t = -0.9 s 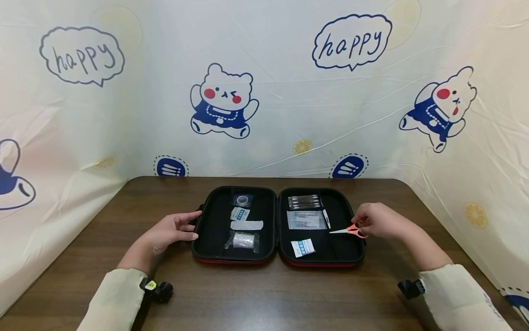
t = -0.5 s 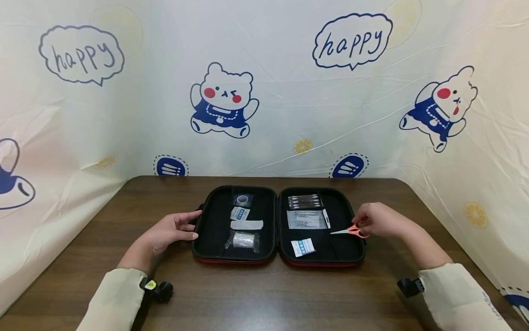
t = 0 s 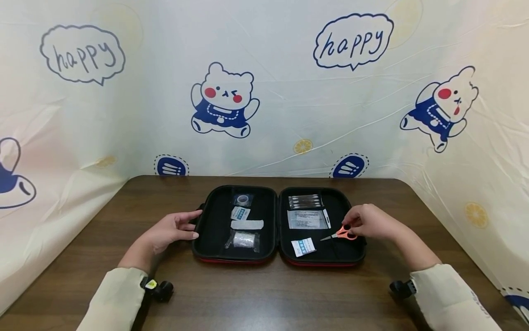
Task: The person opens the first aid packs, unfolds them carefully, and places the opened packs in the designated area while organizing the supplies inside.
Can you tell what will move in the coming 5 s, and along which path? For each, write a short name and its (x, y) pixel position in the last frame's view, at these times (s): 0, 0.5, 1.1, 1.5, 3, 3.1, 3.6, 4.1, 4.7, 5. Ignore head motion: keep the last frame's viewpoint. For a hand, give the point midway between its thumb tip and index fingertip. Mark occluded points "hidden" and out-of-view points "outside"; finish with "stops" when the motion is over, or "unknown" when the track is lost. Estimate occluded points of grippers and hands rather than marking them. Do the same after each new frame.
orange-handled scissors: (339, 234) (328, 240) (320, 238) (316, 237) (310, 237) stops
white and blue wipe packet: (303, 246) (303, 246) (303, 246) (303, 246) (303, 246) (303, 246) (303, 247) (303, 251) (306, 247) (312, 240)
right hand: (340, 230) (328, 236) (324, 234) (321, 235) (314, 230) (311, 233) (300, 242) (300, 248) (304, 245) (311, 238)

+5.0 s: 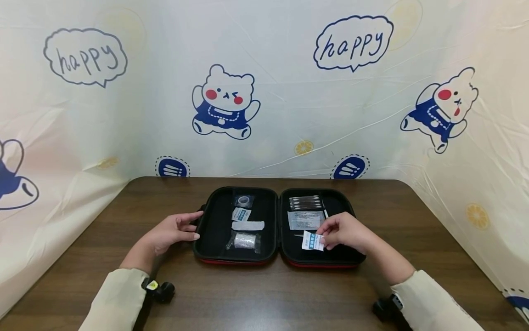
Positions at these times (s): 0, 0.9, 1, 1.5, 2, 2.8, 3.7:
white and blue wipe packet: (313, 241) (346, 231) (349, 231) (355, 236) (348, 243) (326, 252) (323, 252)
right hand: (312, 239) (343, 229) (346, 230) (353, 234) (344, 240) (326, 245) (326, 245)

